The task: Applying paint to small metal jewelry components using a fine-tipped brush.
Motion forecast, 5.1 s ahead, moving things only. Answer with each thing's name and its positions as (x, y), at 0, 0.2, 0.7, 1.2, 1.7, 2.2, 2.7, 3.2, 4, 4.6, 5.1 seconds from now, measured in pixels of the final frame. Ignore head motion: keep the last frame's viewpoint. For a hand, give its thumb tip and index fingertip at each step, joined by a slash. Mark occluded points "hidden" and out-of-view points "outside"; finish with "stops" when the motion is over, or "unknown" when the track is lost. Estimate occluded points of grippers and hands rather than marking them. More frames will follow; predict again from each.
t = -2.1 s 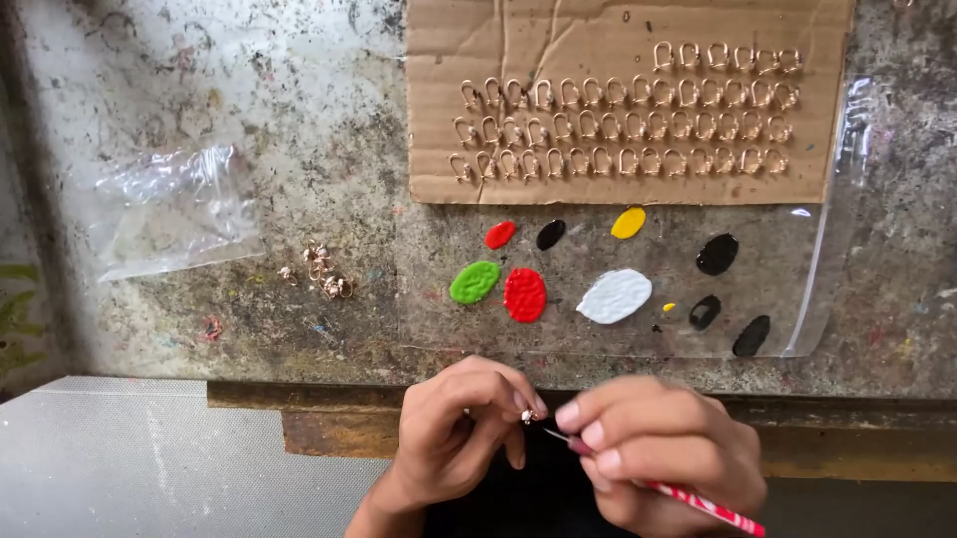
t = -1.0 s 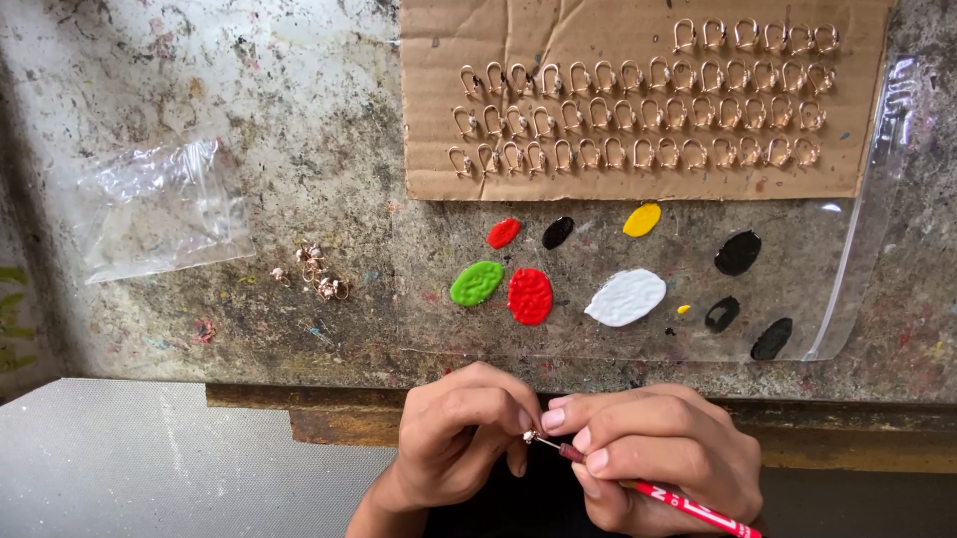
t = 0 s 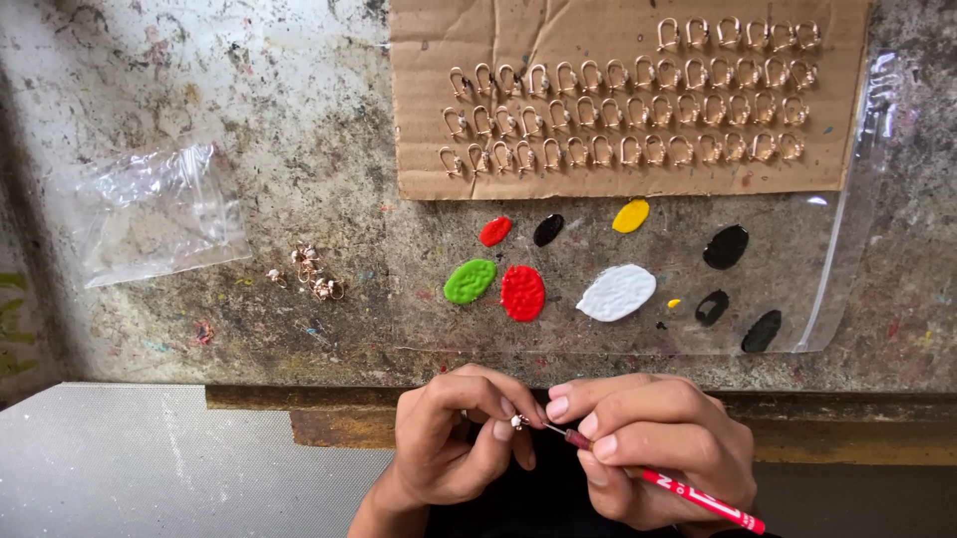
red fine-tipped brush: (655, 477) (678, 507) (909, 435) (889, 425) (802, 513) (674, 486) (664, 486) (622, 495) (629, 502) (698, 531) (654, 482)
small rose-gold jewelry piece: (519, 421) (519, 420) (536, 433) (546, 426) (542, 441) (520, 430) (524, 431) (518, 455) (550, 466) (528, 452) (535, 427)
left hand: (508, 417)/(500, 413) (512, 420)/(504, 423) (538, 428)/(528, 437) (545, 421)/(526, 428) (524, 424)/(528, 441) (511, 426)/(501, 430) (516, 420)/(506, 422) (511, 447)/(500, 438) (543, 455)/(534, 455) (522, 443)/(510, 445) (521, 416)/(521, 415)
right hand: (591, 458)/(604, 448) (633, 497)/(640, 481) (841, 382)/(841, 381) (824, 369)/(827, 372) (731, 517)/(712, 475) (598, 465)/(607, 457) (592, 460)/(599, 459) (541, 466)/(564, 458) (561, 470)/(591, 481) (627, 511)/(618, 488) (593, 478)/(594, 470)

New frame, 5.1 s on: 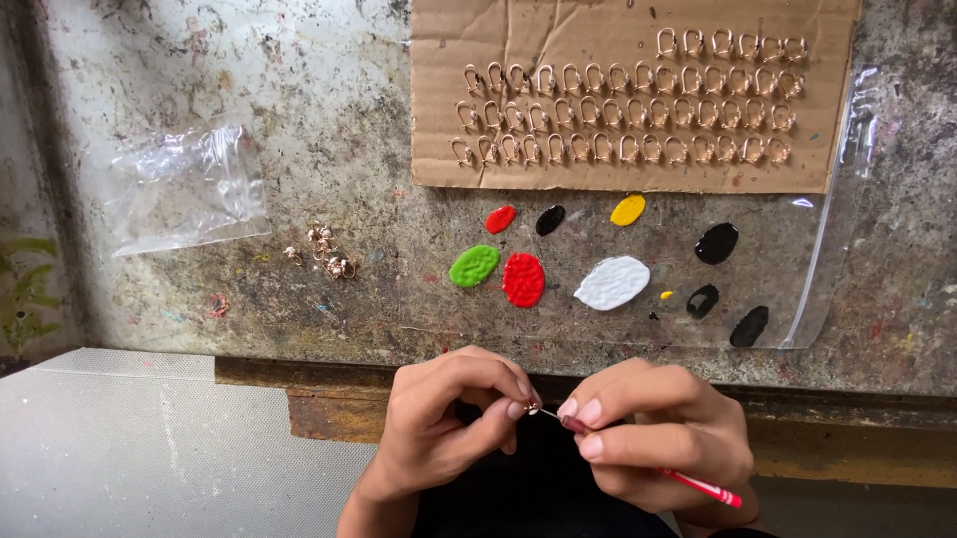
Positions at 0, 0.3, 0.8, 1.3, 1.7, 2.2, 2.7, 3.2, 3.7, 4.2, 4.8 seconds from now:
red fine-tipped brush: (643, 459) (641, 453) (626, 449) (627, 448) (626, 448) (626, 449) (625, 450) (626, 449) (626, 450) (639, 448) (652, 457)
right hand: (586, 454)/(587, 446) (578, 423)/(587, 423) (562, 421)/(569, 427) (564, 420)/(574, 424) (562, 422)/(571, 427) (563, 423)/(572, 427) (562, 425)/(572, 426) (561, 426)/(572, 428) (562, 426)/(572, 427) (580, 433)/(592, 420) (591, 434)/(601, 431)

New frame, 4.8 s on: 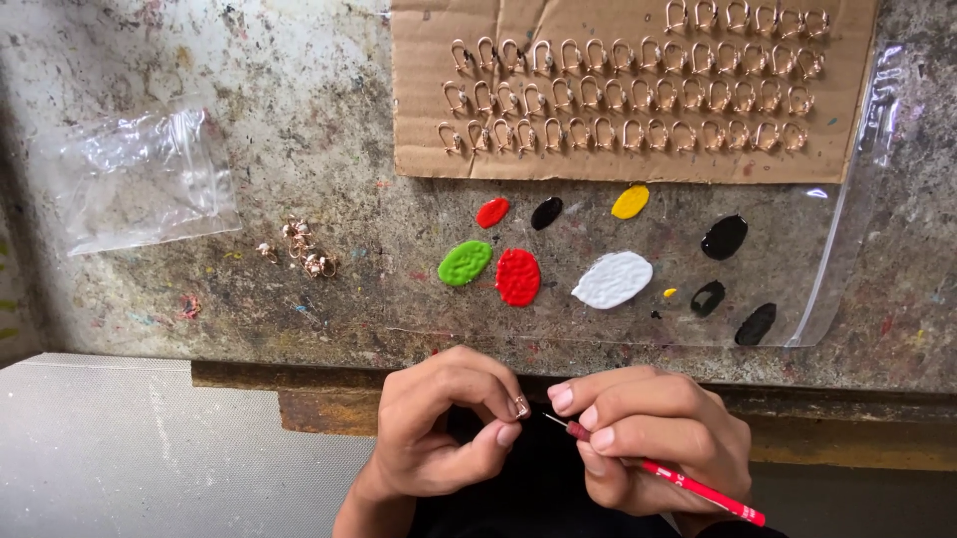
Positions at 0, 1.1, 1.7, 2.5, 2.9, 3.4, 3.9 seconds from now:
red fine-tipped brush: (655, 469) (643, 476) (632, 473) stops
right hand: (590, 445)/(600, 439) (569, 463)/(589, 454) (563, 459)/(578, 450) stops

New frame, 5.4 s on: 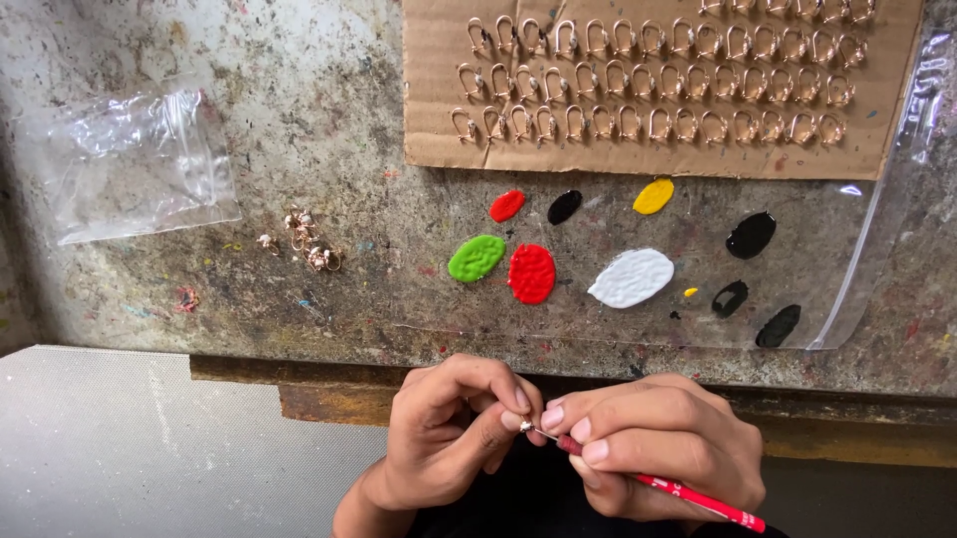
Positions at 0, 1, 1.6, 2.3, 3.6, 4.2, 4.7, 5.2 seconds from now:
red fine-tipped brush: (650, 480) (667, 489) (704, 494) outside (655, 469) (634, 458) stops
small rose-gold jewelry piece: (526, 426) (528, 430) (539, 434) hidden (535, 390) (531, 383) stops
left hand: (520, 410)/(517, 406) (517, 414)/(512, 412) (540, 437)/(525, 435) unknown
right hand: (581, 466)/(592, 455) (598, 471)/(611, 463) (635, 473)/(646, 464) outside (580, 423)/(596, 430) (564, 419)/(580, 420) stops

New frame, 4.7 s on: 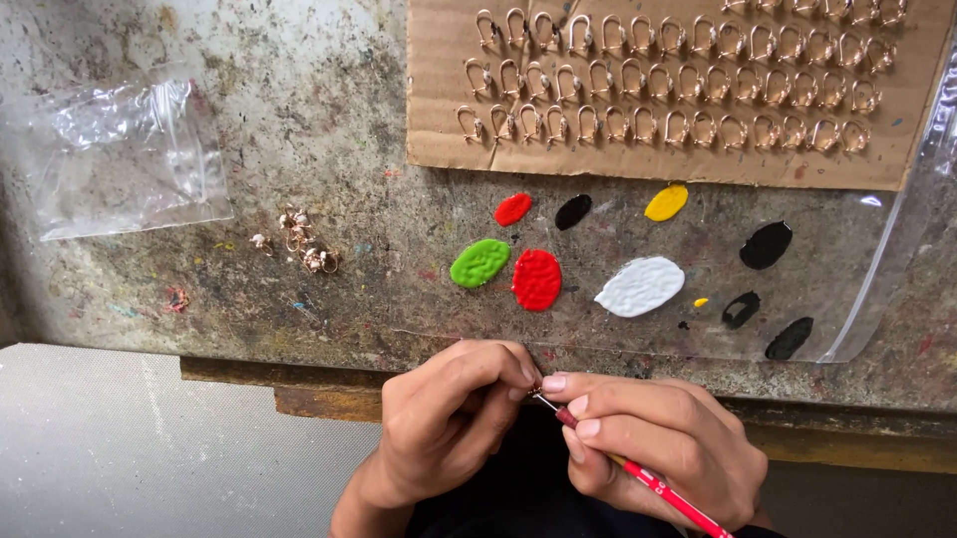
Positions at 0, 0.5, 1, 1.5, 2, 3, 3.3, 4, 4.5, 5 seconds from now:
right hand: (567, 430)/(587, 431) (569, 432)/(584, 430) (568, 429)/(585, 430) (568, 428)/(584, 430) (569, 430)/(585, 430) (567, 426)/(583, 431) (568, 427)/(579, 430) (566, 427)/(577, 430) (566, 428)/(578, 431) (587, 442)/(609, 433)

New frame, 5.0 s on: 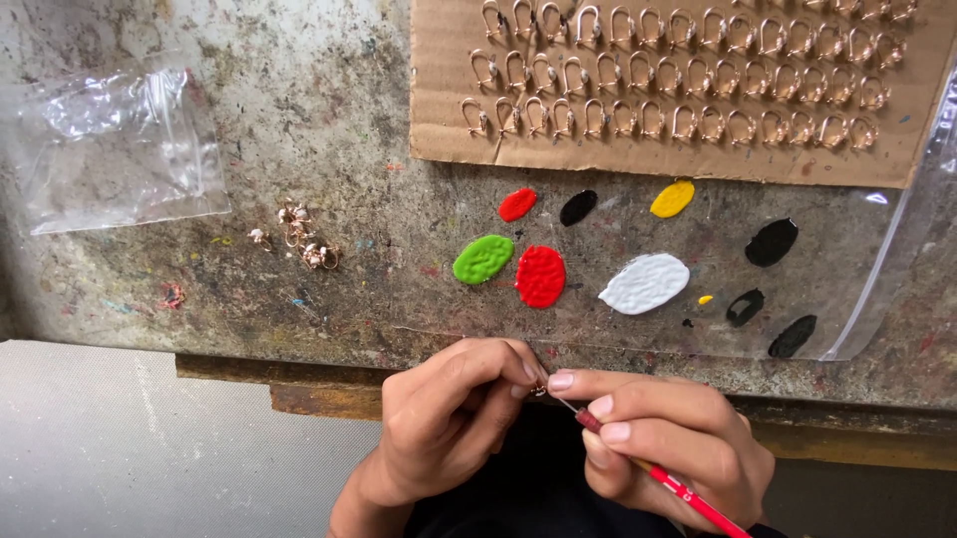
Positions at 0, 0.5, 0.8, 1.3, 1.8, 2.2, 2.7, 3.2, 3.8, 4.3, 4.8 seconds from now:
red fine-tipped brush: (656, 472) (808, 526) (941, 451) (913, 399) (896, 356) (901, 363) outside outside (925, 447) (922, 453) (736, 521)
small rose-gold jewelry piece: (538, 389) (545, 397) (545, 397) (536, 411) (544, 404) (548, 403) (524, 395) (514, 389) (521, 394) (534, 397) (548, 411)
left hand: (519, 380)/(521, 380) (522, 381)/(528, 388) (522, 386)/(523, 393) (531, 405)/(515, 402) (534, 392)/(524, 400) (536, 388)/(527, 397) (519, 381)/(511, 397) (506, 379)/(499, 390) (514, 383)/(504, 393) (524, 389)/(514, 392) (537, 398)/(530, 400)
right hand: (591, 440)/(613, 431) (747, 474)/(775, 475) (885, 387)/(908, 407) (854, 341)/(881, 357) (847, 300)/(874, 313) (847, 312)/(884, 326) outside outside (892, 391)/(887, 404) (883, 404)/(884, 413) (654, 484)/(670, 488)

